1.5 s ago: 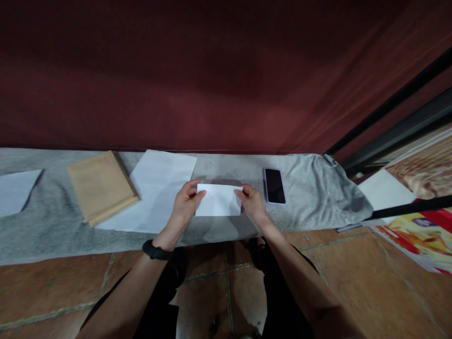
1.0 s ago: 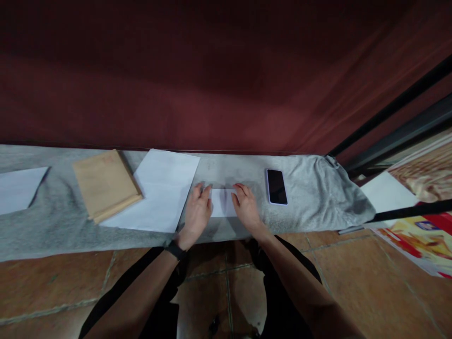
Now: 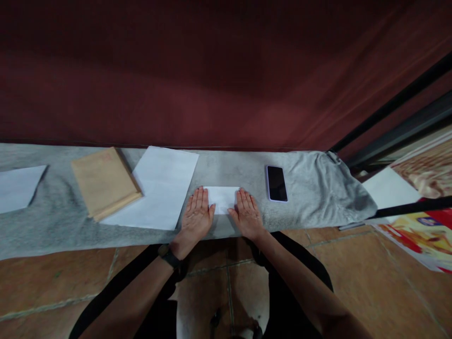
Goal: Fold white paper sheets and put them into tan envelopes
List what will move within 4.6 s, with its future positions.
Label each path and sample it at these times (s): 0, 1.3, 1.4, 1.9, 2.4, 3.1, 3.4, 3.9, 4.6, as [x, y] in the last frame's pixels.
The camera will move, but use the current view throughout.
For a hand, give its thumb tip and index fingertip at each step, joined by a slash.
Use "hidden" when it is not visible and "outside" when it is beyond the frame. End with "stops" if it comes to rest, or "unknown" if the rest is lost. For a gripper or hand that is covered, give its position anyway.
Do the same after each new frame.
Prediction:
folded white paper: [222, 201] [223, 200] [223, 200] [220, 207] [234, 186] [222, 201] stops
left hand: [212, 206]/[205, 190] [214, 202]/[209, 188] [216, 197]/[217, 184] [214, 197]/[217, 196] [209, 184]/[214, 184] [204, 196]/[211, 184] [211, 203]/[218, 192] [230, 212]/[230, 196] [222, 208]/[211, 192]
right hand: [229, 210]/[238, 193] [227, 216]/[236, 197] [226, 215]/[236, 197] [218, 226]/[226, 201] [238, 194]/[230, 186] [239, 200]/[240, 186] [239, 201]/[235, 192] stops

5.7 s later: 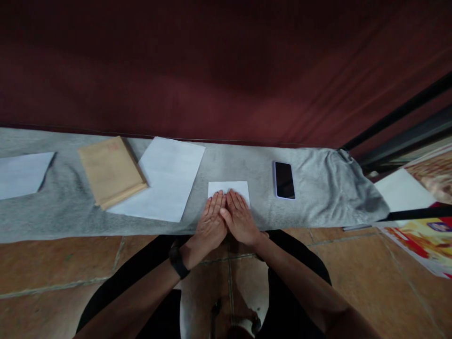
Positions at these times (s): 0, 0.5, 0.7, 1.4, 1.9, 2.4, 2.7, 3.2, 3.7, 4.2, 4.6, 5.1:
left hand: [223, 216]/[227, 196] [222, 211]/[214, 192] [221, 210]/[212, 191] [227, 204]/[229, 188] [225, 198]/[218, 183] [220, 200]/[212, 184] [229, 220]/[230, 201] [224, 226]/[216, 205] [227, 210]/[224, 193] [224, 204]/[225, 187] [221, 200]/[215, 185] [228, 205]/[228, 189]
right hand: [222, 211]/[225, 194] [229, 210]/[239, 192] [233, 208]/[243, 191] [225, 198]/[228, 186] [231, 195]/[237, 183] [240, 198]/[249, 184] [228, 213]/[228, 198] [235, 221]/[244, 204] [237, 207]/[240, 194] [228, 201]/[231, 188] [237, 199]/[246, 186] [228, 199]/[229, 187]

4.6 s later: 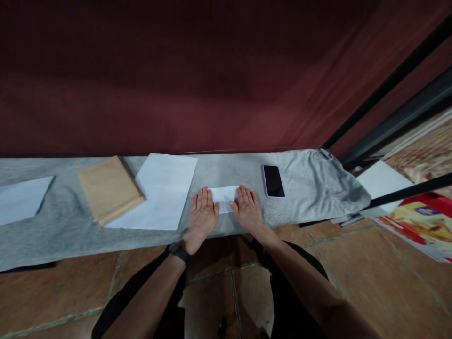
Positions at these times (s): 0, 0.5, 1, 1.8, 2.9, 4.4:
folded white paper: [222, 200] [222, 198] [222, 199] [222, 201] [226, 188] [220, 198]
left hand: [216, 205]/[209, 192] [223, 209]/[222, 194] [218, 203]/[214, 190] [208, 194]/[202, 185] [218, 197]/[218, 191] [219, 207]/[214, 193]
right hand: [231, 203]/[238, 190] [222, 203]/[223, 192] [223, 202]/[227, 190] [217, 216]/[223, 197] [236, 189]/[232, 188] [223, 206]/[227, 192]

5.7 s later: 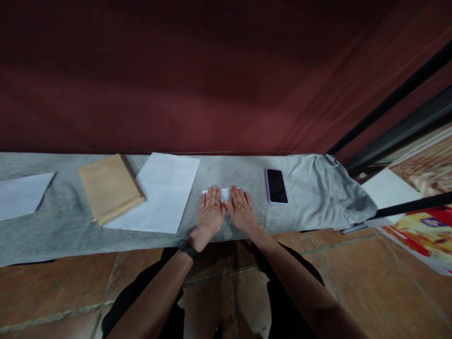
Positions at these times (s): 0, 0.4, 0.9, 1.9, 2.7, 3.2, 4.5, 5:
left hand: [221, 205]/[218, 191] [217, 203]/[209, 190] [223, 221]/[226, 202] [226, 219]/[223, 202] [223, 207]/[218, 193] [212, 206]/[205, 192] [218, 206]/[213, 193] [223, 205]/[221, 191]
right hand: [227, 203]/[230, 191] [232, 203]/[239, 189] [227, 219]/[229, 203] [233, 213]/[235, 199] [229, 205]/[232, 192] [236, 206]/[240, 192] [234, 215]/[237, 199] [233, 213]/[235, 199]

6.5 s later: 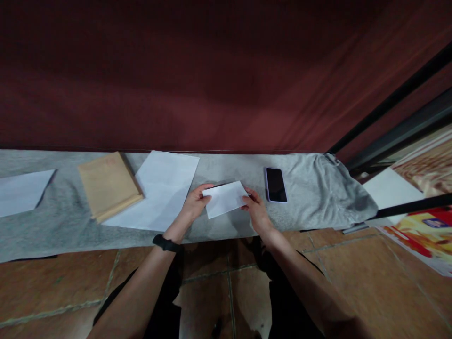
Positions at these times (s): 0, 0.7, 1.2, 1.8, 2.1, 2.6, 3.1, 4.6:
folded white paper: [225, 199] [225, 200] [224, 201] [224, 202] [224, 202] [224, 202] [224, 202] [224, 214]
tan envelope: [110, 185] [110, 185] [110, 185] [110, 185] [104, 182] [110, 186] [140, 166] [198, 197]
left hand: [213, 198]/[215, 187] [224, 208]/[225, 194] [220, 209]/[211, 193] [137, 190]/[107, 183] [119, 203]/[84, 206] [103, 207]/[93, 215] [149, 193]/[135, 195] [218, 217]/[219, 192]
right hand: [243, 196]/[242, 190] [224, 204]/[223, 193] [226, 205]/[230, 191] [228, 205]/[233, 190] [228, 205]/[233, 190] [228, 205]/[232, 190] [224, 202]/[227, 191] [227, 194]/[225, 191]

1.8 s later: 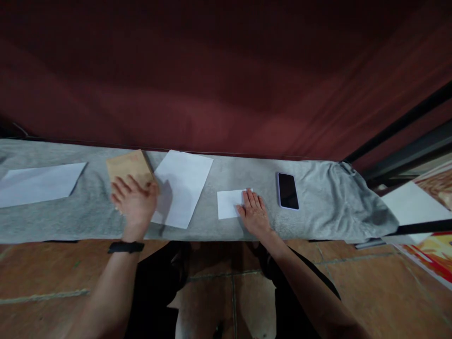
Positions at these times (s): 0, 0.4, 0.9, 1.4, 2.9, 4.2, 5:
folded white paper: [236, 203] [236, 203] [236, 204] [236, 204] [236, 216] [236, 216] [237, 203]
tan envelope: [131, 174] [130, 177] [134, 180] [164, 164] [214, 197] [222, 214] [191, 204]
left hand: [157, 186]/[132, 178] [139, 196]/[110, 197] [126, 199]/[118, 205] [169, 189]/[156, 191] [231, 218]/[234, 193] [227, 227]/[240, 200] [201, 216]/[204, 184]
right hand: [239, 207]/[245, 193] [240, 207]/[245, 193] [240, 207]/[244, 193] [236, 204]/[239, 193] [241, 196]/[238, 194] [243, 217]/[241, 216] [245, 204]/[253, 200]

